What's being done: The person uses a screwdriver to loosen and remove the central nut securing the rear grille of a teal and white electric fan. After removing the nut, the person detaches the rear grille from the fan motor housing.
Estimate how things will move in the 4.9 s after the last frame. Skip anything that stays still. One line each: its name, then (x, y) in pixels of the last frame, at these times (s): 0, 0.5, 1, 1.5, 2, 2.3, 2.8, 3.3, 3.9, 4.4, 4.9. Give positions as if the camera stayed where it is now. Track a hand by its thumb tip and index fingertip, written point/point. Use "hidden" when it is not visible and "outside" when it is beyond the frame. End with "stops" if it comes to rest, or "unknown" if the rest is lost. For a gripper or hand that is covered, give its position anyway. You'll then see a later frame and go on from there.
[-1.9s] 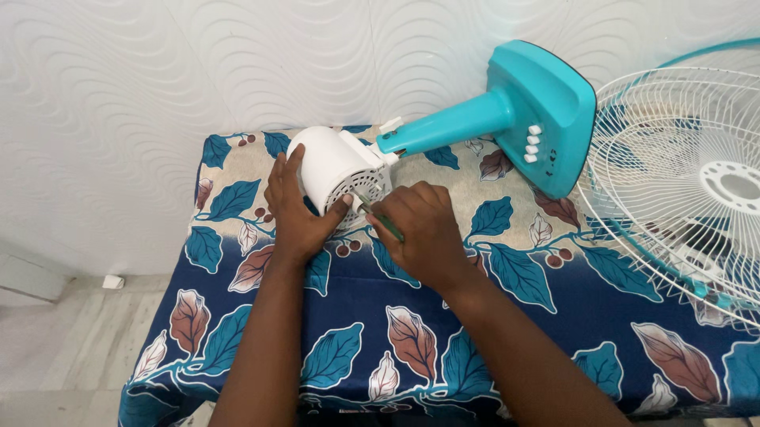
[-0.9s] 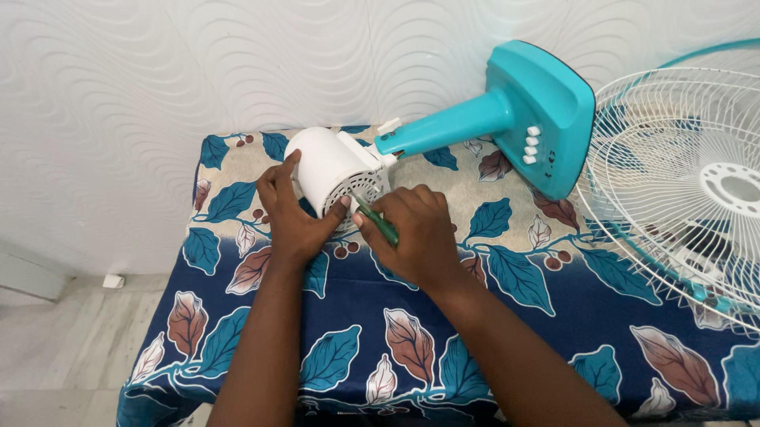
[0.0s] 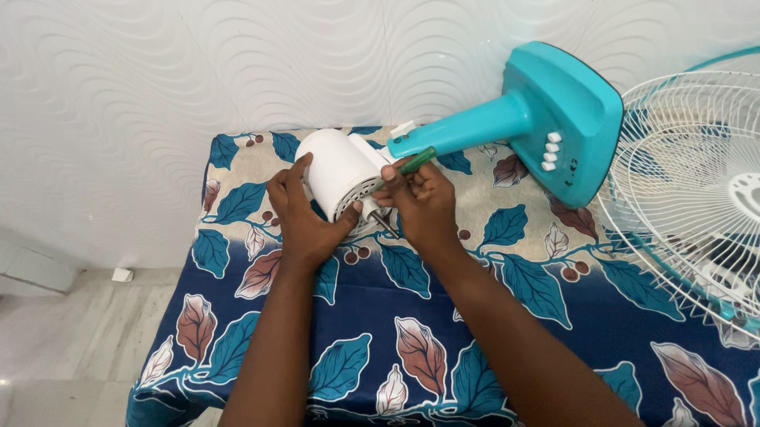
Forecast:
green-handled screwdriver: (403, 170) (393, 172) (370, 162) (406, 175) (408, 180) (426, 168) (411, 216) (382, 245) (382, 246) (377, 247) (376, 243)
left hand: (359, 206)/(306, 156) (359, 206)/(307, 158) (358, 207)/(306, 158) (360, 206)/(305, 156) (367, 206)/(305, 158) (349, 197)/(299, 156) (350, 228)/(297, 156) (346, 218)/(302, 159) (350, 206)/(297, 159) stops
right hand: (387, 168)/(386, 169) (371, 175)/(376, 175) (351, 173)/(376, 179) (387, 182)/(393, 185) (394, 178)/(391, 189) (410, 167)/(407, 180) (395, 216)/(392, 205) (371, 251)/(387, 242) (371, 254)/(387, 247) (364, 249)/(392, 260) (366, 255)/(391, 267)

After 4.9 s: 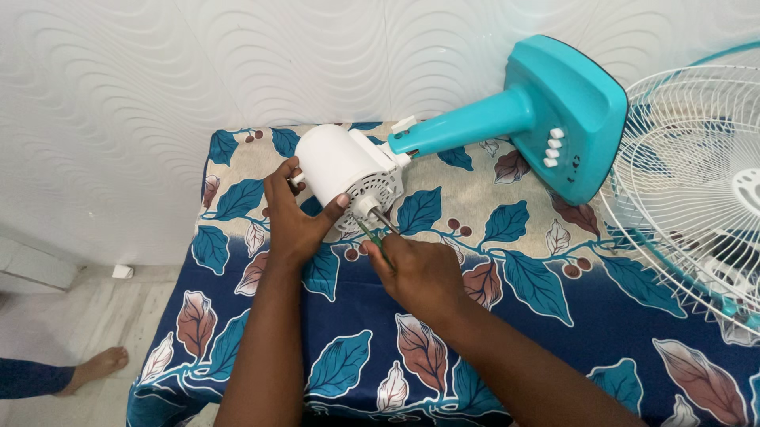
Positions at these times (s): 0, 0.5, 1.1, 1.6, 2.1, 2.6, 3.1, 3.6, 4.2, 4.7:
right hand: (364, 251)/(389, 262) (368, 249)/(385, 249) (377, 252)/(378, 233) (363, 246)/(383, 253) (366, 245)/(383, 246) (368, 253)/(385, 239) (367, 242)/(386, 249) (363, 254)/(383, 241) (367, 249)/(378, 235) (365, 251)/(373, 233)

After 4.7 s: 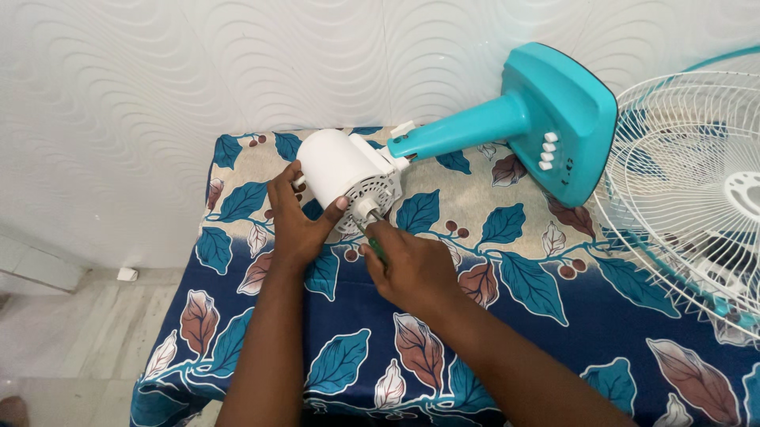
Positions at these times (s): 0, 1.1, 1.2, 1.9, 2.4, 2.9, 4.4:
green-handled screwdriver: (374, 243) (379, 243) (378, 244) (392, 236) stops
left hand: (348, 201)/(296, 165) (352, 230)/(353, 215) (350, 229)/(351, 214) (347, 223)/(345, 209) (351, 221)/(343, 214) stops
right hand: (363, 251)/(371, 234) (370, 251)/(379, 226) (371, 250)/(379, 230) (383, 239)/(394, 229) stops

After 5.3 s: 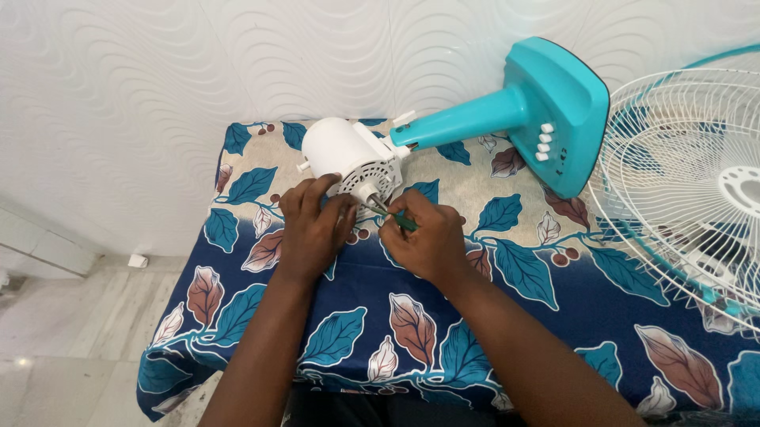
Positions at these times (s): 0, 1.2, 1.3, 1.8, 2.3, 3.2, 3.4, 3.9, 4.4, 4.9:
green-handled screwdriver: (397, 217) (419, 197) (415, 200) (407, 204) (407, 208) (399, 208) (400, 208) (395, 209) (387, 206) (382, 203)
left hand: (354, 210)/(350, 201) (347, 197)/(326, 184) (342, 192)/(322, 181) (335, 188)/(318, 185) (337, 185)/(322, 211) (334, 174)/(329, 199) stops
right hand: (389, 220)/(396, 211) (411, 193)/(411, 192) (408, 196)/(408, 194) (399, 203)/(395, 201) (398, 205)/(395, 201) (392, 208)/(391, 201) (392, 204)/(389, 202) (386, 208)/(387, 202) (381, 210)/(387, 204) (380, 212)/(385, 192)

